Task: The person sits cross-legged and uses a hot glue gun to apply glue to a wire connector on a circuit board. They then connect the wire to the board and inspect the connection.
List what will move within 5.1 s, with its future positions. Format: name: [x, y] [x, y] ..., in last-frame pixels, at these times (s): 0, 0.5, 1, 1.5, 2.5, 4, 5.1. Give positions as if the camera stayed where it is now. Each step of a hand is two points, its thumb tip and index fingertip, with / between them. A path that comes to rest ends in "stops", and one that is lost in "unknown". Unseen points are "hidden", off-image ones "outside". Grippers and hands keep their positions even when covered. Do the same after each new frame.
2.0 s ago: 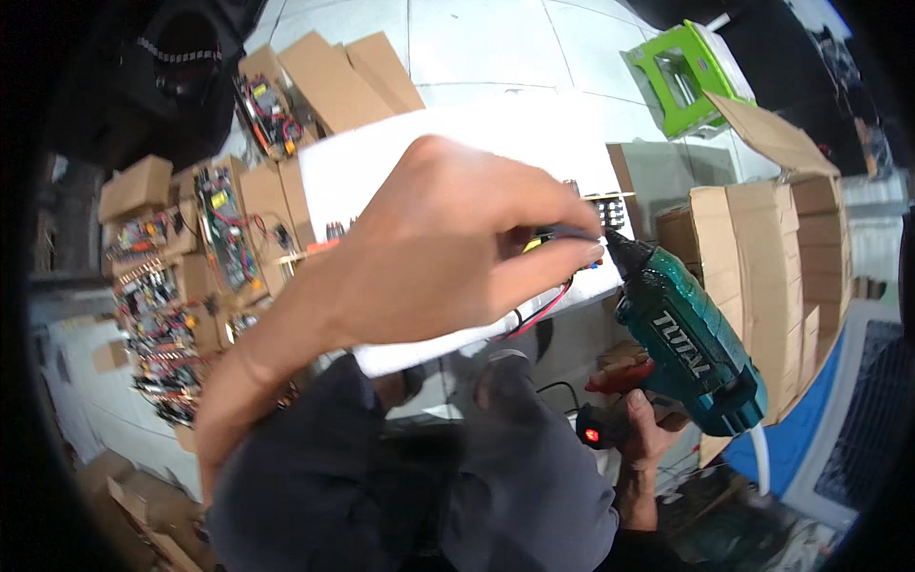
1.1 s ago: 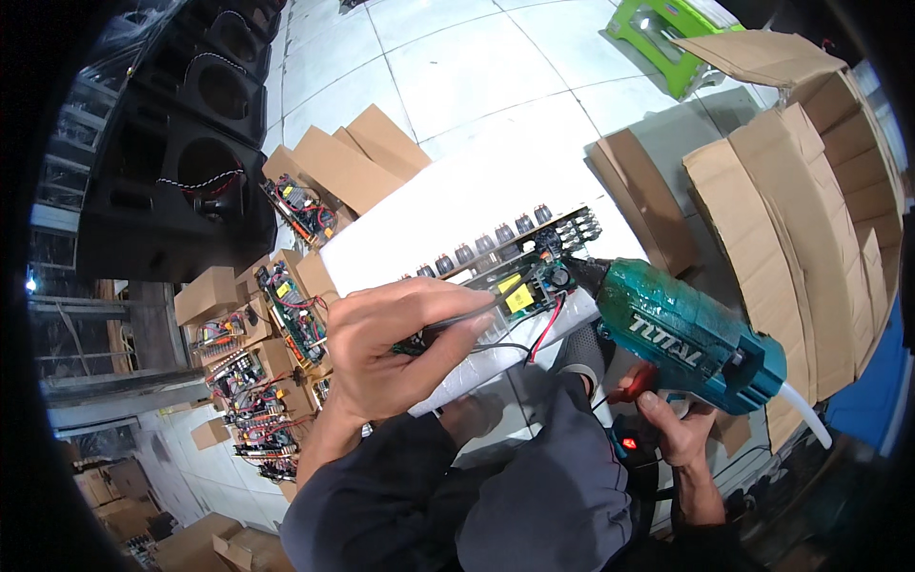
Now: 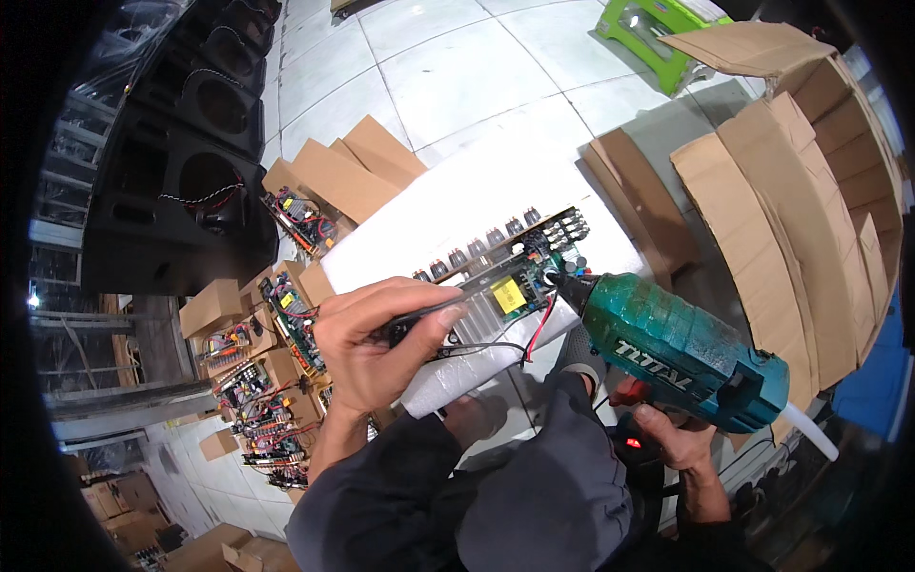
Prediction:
teal hot glue gun: [669, 352] [677, 345] [691, 322] hidden [746, 405] hidden hidden
black cable with white connector: [465, 296] [447, 270] [442, 267] [387, 232] [433, 265] [456, 278] [452, 279]
left hand: [442, 309]/[448, 292] [425, 285]/[431, 266] [415, 278]/[421, 257] [356, 249]/[361, 226] [428, 278]/[432, 259] [466, 296]/[468, 272] [468, 296]/[471, 273]
right hand: [635, 414]/[634, 376] [659, 419]/[661, 379] [661, 403]/[670, 355] unknown

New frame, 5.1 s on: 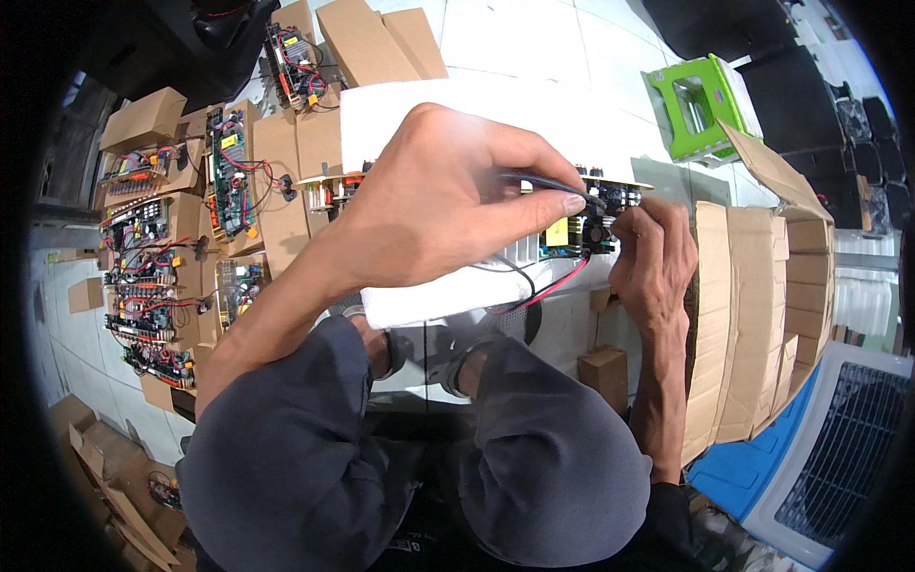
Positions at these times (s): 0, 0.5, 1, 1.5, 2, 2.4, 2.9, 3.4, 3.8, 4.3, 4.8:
black cable with white connector: [543, 182] [546, 181] [548, 184] [544, 183] [542, 187] [553, 185] [512, 158] [513, 159] [509, 158] [511, 160] [518, 162]
left hand: [559, 207]/[561, 187] [551, 203]/[566, 181] [557, 207]/[557, 188] [550, 206]/[552, 185] [554, 205]/[543, 186] [551, 201]/[551, 183] [494, 164]/[507, 150] [491, 157]/[501, 143] [491, 158]/[501, 143] [492, 158]/[502, 144] [497, 163]/[507, 148]
right hand: [622, 224]/[626, 214] [636, 266]/[652, 264] [643, 202]/[651, 193] [693, 118]/[688, 112] outside [805, 281]/[797, 263] [706, 358]/[692, 362] [717, 365]/[680, 383] [693, 370]/[685, 351] [698, 375]/[687, 377] [693, 371]/[681, 376]

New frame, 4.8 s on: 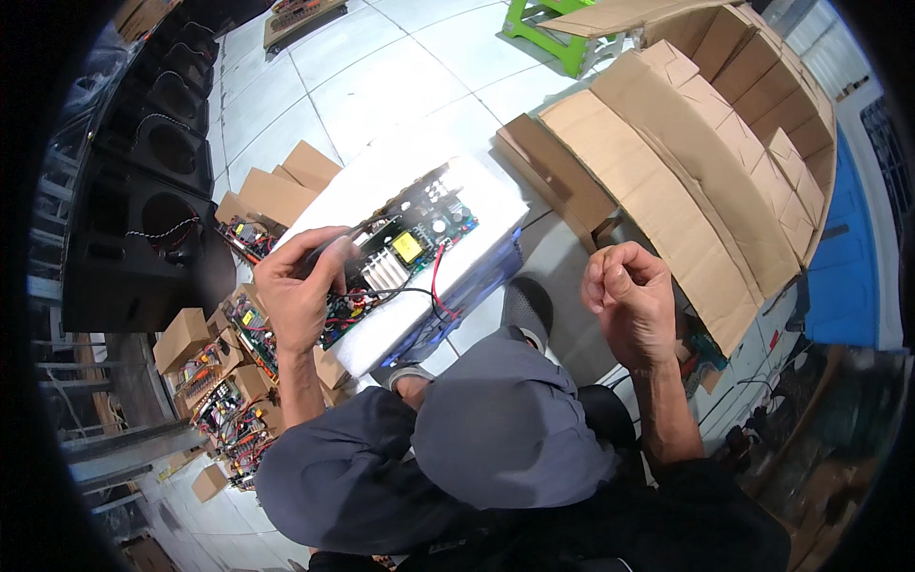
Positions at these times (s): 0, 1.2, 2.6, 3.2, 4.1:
right hand: [608, 266]/[609, 277] [621, 243]/[628, 296] [703, 443]/[649, 414] unknown

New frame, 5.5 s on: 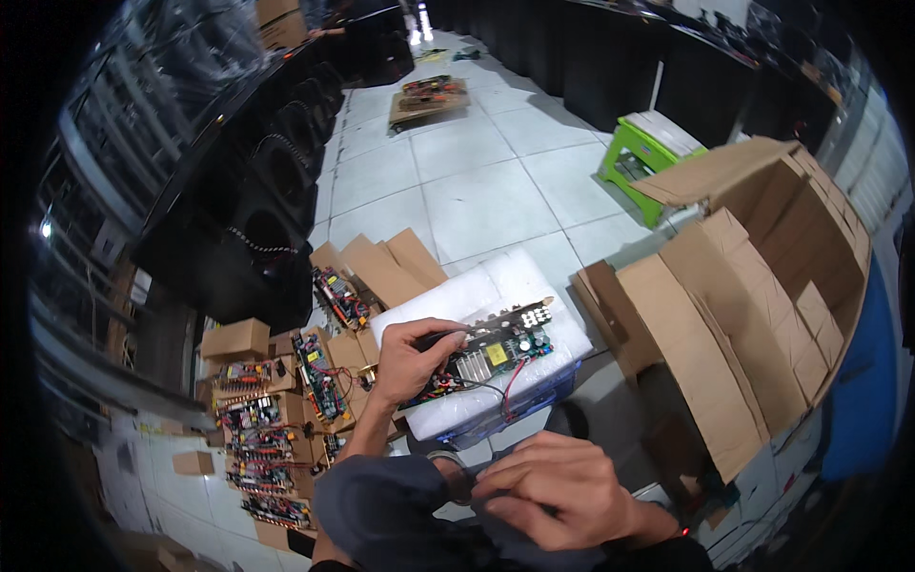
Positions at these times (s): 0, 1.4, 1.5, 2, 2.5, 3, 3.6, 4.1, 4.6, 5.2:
black cable with white connector: [460, 330] [459, 323] [466, 324] [466, 324] [466, 324] [466, 324] [465, 270] [450, 276] [458, 253] [437, 217]
left hand: [458, 338]/[463, 329] [463, 332]/[456, 306] [431, 320]/[420, 292] [423, 444]/[428, 448] [460, 440]/[467, 443] [434, 448]/[434, 442] [422, 326]/[425, 302] [393, 305]/[400, 297] [407, 246]/[407, 233] [332, 279]/[346, 253]
right hand: [489, 510]/[504, 504] [543, 424]/[539, 419] [545, 421]/[543, 418] [546, 422]/[545, 422] [548, 424]/[549, 422] [550, 416]/[551, 422] [586, 396]/[579, 394] [596, 400]/[589, 395] [639, 480]/[637, 478] [698, 517]/[700, 520]

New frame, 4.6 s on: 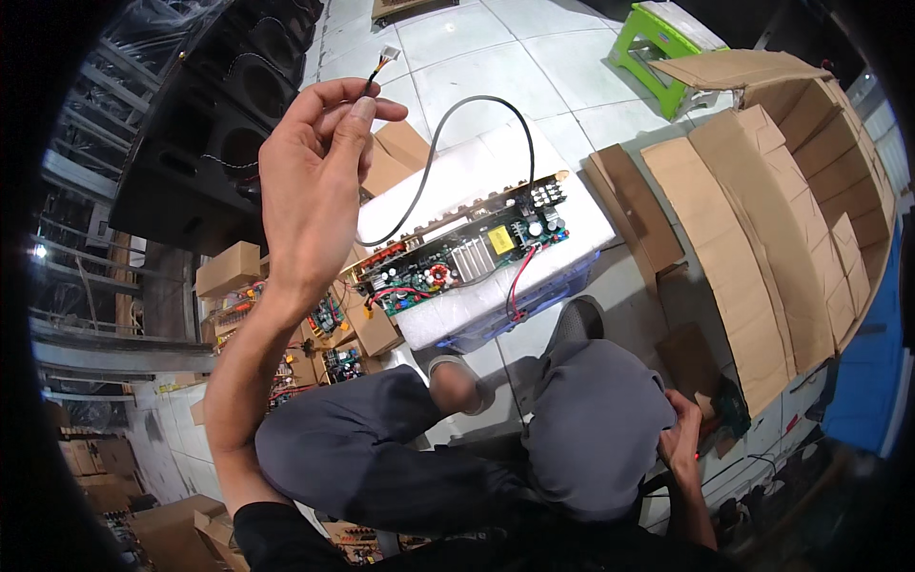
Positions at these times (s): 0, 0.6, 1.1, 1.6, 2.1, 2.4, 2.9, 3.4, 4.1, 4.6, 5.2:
teal hot glue gun: [726, 409] [726, 409] [728, 423] [736, 425] [755, 428] [752, 431] [790, 440] [861, 461] [715, 198] [648, 190] [645, 185]
black cable with white connector: [446, 117] [420, 84] [418, 89] [418, 91] [416, 93] [414, 93] [461, 117] [518, 151] [501, 134] [515, 175] [519, 169]
left hand: [373, 106]/[376, 94] [292, 169]/[311, 138] [312, 155]/[331, 126] [333, 166]/[345, 129] [336, 163]/[352, 132] [343, 162]/[357, 135] [400, 180]/[412, 168] [457, 188]/[477, 206] [375, 136]/[428, 157] [393, 135]/[446, 174] [402, 136]/[458, 170]
right hand: [658, 397]/[656, 393] [710, 443]/[711, 446] [702, 435]/[703, 439] [715, 438]/[712, 443] [725, 451]/[727, 455] [722, 456]/[727, 459] [755, 464]/[763, 472] [818, 480]/[826, 445] [647, 323]/[652, 212] [614, 270]/[604, 225] [604, 265]/[593, 237]

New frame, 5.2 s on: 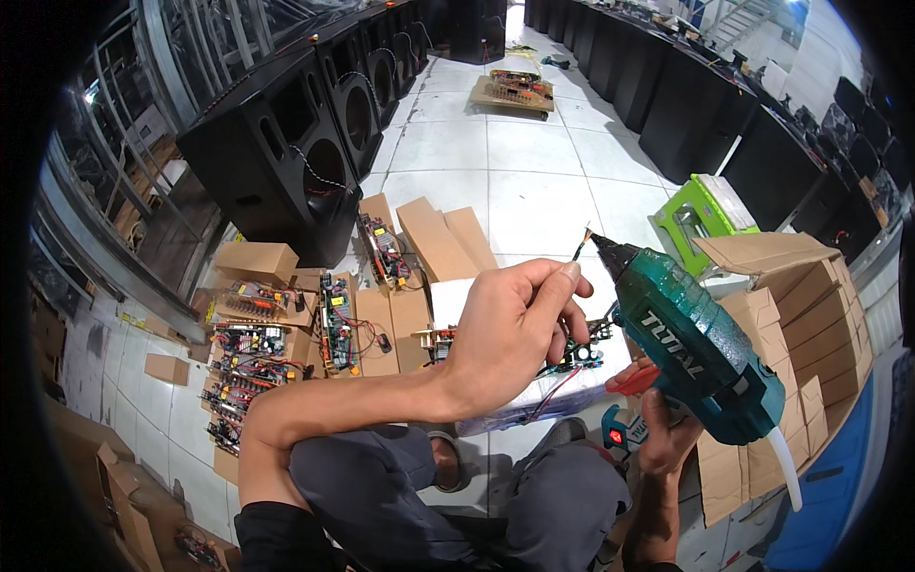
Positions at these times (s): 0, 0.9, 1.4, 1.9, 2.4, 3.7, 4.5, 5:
black cable with white connector: [608, 310] [604, 304] [604, 303] [608, 304] [609, 305] [601, 296] [597, 290] [594, 288]

